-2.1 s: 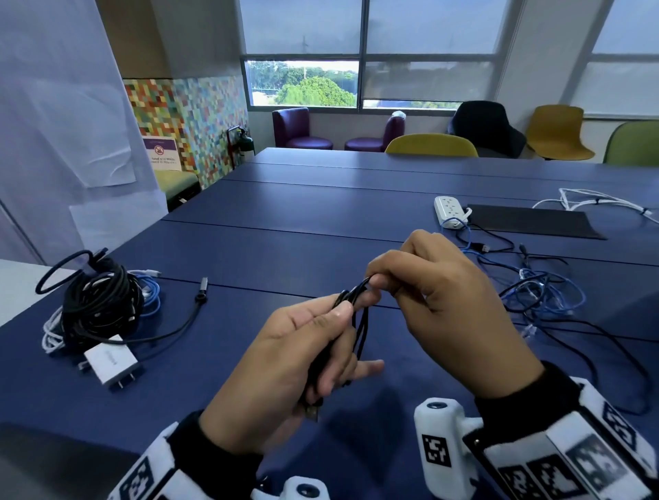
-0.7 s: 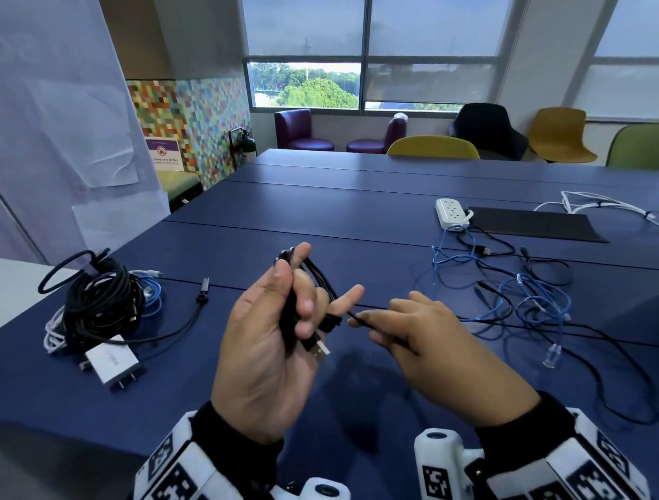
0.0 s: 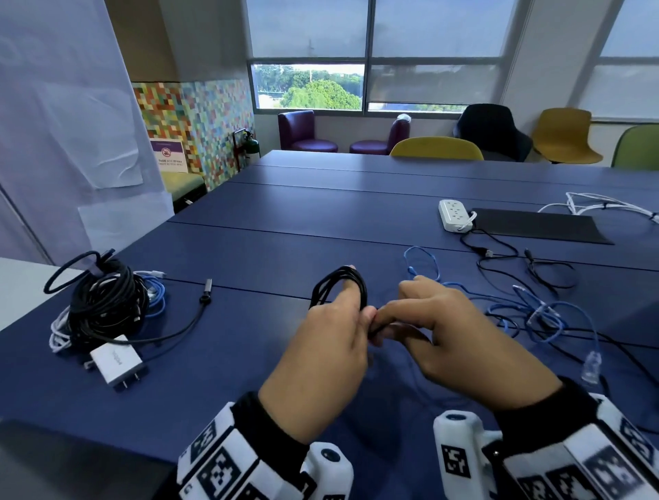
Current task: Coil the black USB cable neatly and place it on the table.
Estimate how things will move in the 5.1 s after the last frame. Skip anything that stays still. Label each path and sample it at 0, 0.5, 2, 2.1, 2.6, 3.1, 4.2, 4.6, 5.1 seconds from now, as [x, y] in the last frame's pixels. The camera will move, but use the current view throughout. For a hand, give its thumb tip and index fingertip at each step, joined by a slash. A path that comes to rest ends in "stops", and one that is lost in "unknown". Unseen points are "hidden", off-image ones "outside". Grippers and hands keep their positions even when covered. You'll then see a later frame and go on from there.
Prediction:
black USB cable: [338, 287] [348, 296] [331, 317] [342, 326] [365, 353] [372, 347] [361, 364] [353, 354] [338, 339]
left hand: [374, 304]/[366, 316] [379, 303]/[342, 318] [309, 276]/[300, 306] [320, 282]/[311, 312] [340, 303]/[328, 335] [350, 309]/[340, 346] [332, 306]/[340, 339] [319, 302]/[331, 335] [316, 289]/[323, 330]
right hand: [385, 330]/[371, 337] [399, 288]/[413, 292] [371, 279]/[362, 269] [369, 287]/[362, 277] [379, 296]/[352, 288] [365, 334]/[347, 310] [364, 354]/[373, 335] [401, 323]/[380, 311] [400, 316]/[379, 311]

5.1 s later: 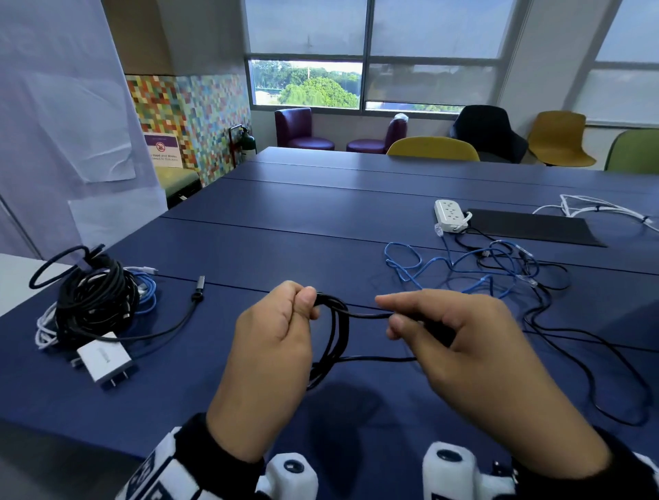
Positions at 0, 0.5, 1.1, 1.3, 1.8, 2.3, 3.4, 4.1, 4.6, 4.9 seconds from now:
black USB cable: [332, 338] [314, 326] [313, 326] [339, 328] [339, 318] [357, 326] [314, 308] [302, 308] [321, 286] [357, 324]
left hand: [310, 288]/[316, 329] [277, 269]/[289, 306] [274, 273]/[287, 303] [294, 278]/[310, 305] [296, 282]/[324, 305] [333, 306]/[344, 324] [272, 278]/[291, 295] [305, 285]/[322, 254] [342, 293]/[350, 290] [369, 329]/[390, 342]
right hand: [394, 316]/[373, 311] [402, 310]/[396, 335] [401, 306]/[393, 305] [369, 318]/[363, 318] [339, 317]/[321, 338] [371, 313]/[361, 336] [374, 327]/[359, 331] [347, 350]/[358, 379] [367, 329]/[382, 383] [396, 291]/[386, 340]

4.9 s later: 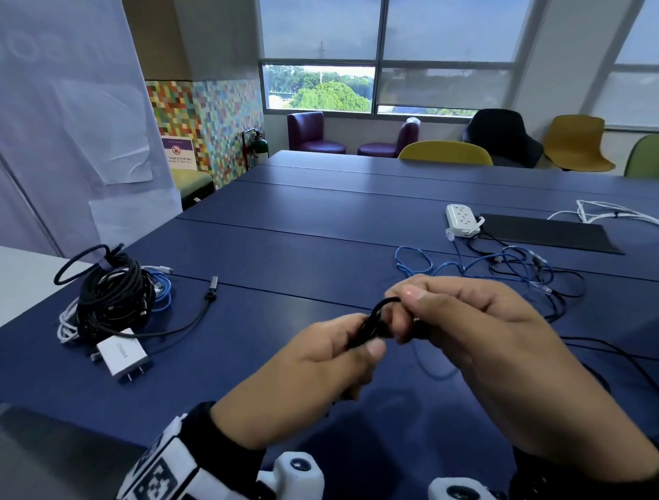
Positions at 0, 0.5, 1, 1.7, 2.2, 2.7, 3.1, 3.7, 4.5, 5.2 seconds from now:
black USB cable: [369, 326] [367, 346] [347, 347] [364, 349] [374, 356] [347, 333] [348, 334] [349, 324] [340, 329] [165, 289]
left hand: [380, 331]/[400, 344] [353, 299]/[369, 333] [339, 291]/[342, 338] [347, 299]/[360, 323] [360, 323]/[375, 314] [322, 308]/[340, 313] [324, 302]/[345, 304] [330, 295]/[336, 292] [324, 316]/[331, 321] [172, 275]/[164, 277]
right hand: [407, 293]/[397, 342] [375, 340]/[353, 305] [374, 332]/[348, 294] [354, 342]/[358, 292] [389, 314]/[373, 313] [396, 299]/[394, 304] [415, 306]/[413, 305] [393, 316]/[372, 311] [364, 323]/[362, 307] [227, 298]/[226, 289]

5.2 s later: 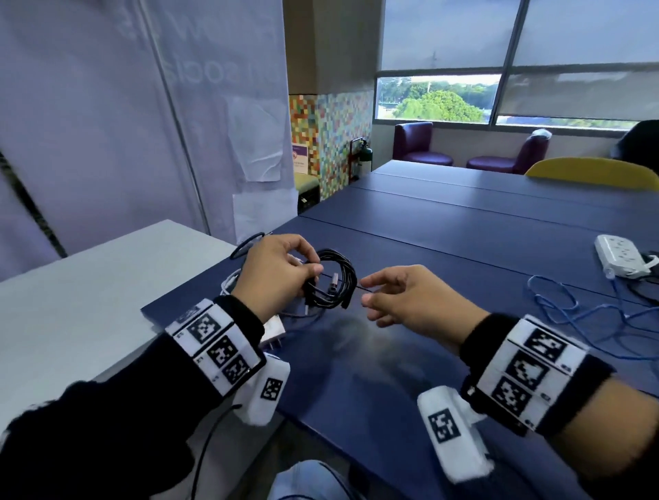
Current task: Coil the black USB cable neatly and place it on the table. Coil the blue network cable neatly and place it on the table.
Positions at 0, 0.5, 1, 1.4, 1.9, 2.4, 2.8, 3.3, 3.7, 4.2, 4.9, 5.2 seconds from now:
black USB cable: [329, 279] [314, 293] [353, 292] [403, 292] stops
blue network cable: [587, 322] [587, 322] [587, 322] outside outside [603, 263] [571, 280] [562, 289] [565, 295] [600, 422] [613, 331] [584, 356]
left hand: [320, 267]/[315, 268] [311, 284]/[315, 278] [368, 289]/[359, 294] [460, 305]/[453, 310] [531, 291]/[514, 247] [490, 230]/[476, 239] [411, 162]/[435, 172] [432, 168]/[439, 229] [473, 220]/[460, 242] [507, 278]/[535, 281] [475, 314]/[465, 320] [459, 308]/[479, 313]
right hand: [364, 297]/[361, 288] [343, 315]/[334, 303] [454, 307]/[461, 290] [557, 314]/[561, 315] [586, 211]/[581, 238] outside outside outside [651, 335]/outside [529, 305]/[496, 236] [571, 302]/[574, 317] [595, 302]/[581, 311]

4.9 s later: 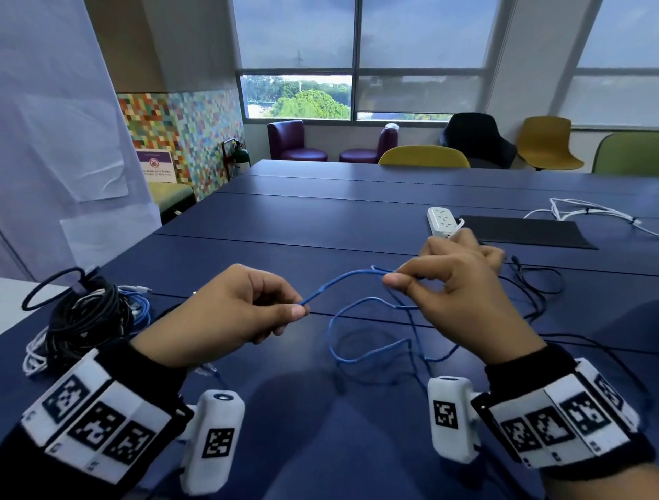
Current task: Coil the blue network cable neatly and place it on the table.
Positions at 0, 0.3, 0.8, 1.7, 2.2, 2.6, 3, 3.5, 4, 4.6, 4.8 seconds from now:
blue network cable: [366, 309] [360, 335] [372, 331] [354, 331] [332, 357] [336, 372] [359, 372] [356, 369] [353, 362] [332, 356] [329, 341]
left hand: [308, 309]/[302, 316] [294, 306]/[312, 306] [329, 299]/[336, 285] [281, 309]/[275, 225] [232, 261]/[266, 256] [314, 275]/[329, 279] [350, 285]/[367, 352] [315, 272]/[326, 353] [304, 282]/[363, 269] [262, 254]/[299, 230] [242, 233]/[271, 211]
right hand: [380, 277]/[390, 289] [404, 271]/[397, 280] [432, 258]/[413, 241] [400, 317]/[390, 327] [381, 368]/[389, 391] [363, 365]/[374, 387] [363, 312]/[355, 318] [354, 300]/[358, 309] [363, 305]/[344, 279] [360, 333]/[331, 321] [350, 373]/[322, 356]

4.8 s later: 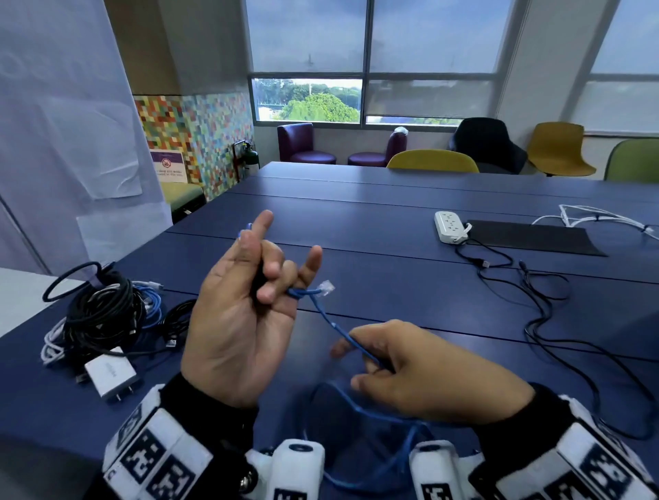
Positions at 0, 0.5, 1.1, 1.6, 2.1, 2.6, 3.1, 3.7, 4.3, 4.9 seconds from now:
blue network cable: [335, 335] [342, 326] [345, 333] [327, 324] [274, 282] [272, 292] [282, 277] [286, 315] [252, 287] [251, 301]
left hand: [253, 231]/[281, 211] [352, 285]/[349, 229] [322, 291]/[309, 300] [289, 298]/[311, 324] [221, 260]/[253, 234] [265, 259]/[260, 217] [324, 295]/[324, 257] [257, 291]/[266, 334] [215, 267]/[246, 247] [258, 284]/[270, 265]
right hand: [354, 370]/[327, 353] [379, 342]/[357, 357] [399, 322]/[374, 308] [387, 264]/[384, 251] [357, 305]/[331, 279] [330, 356]/[327, 356] [370, 371]/[317, 343] [403, 280]/[412, 293] [345, 342]/[364, 353] [315, 396]/[308, 414]

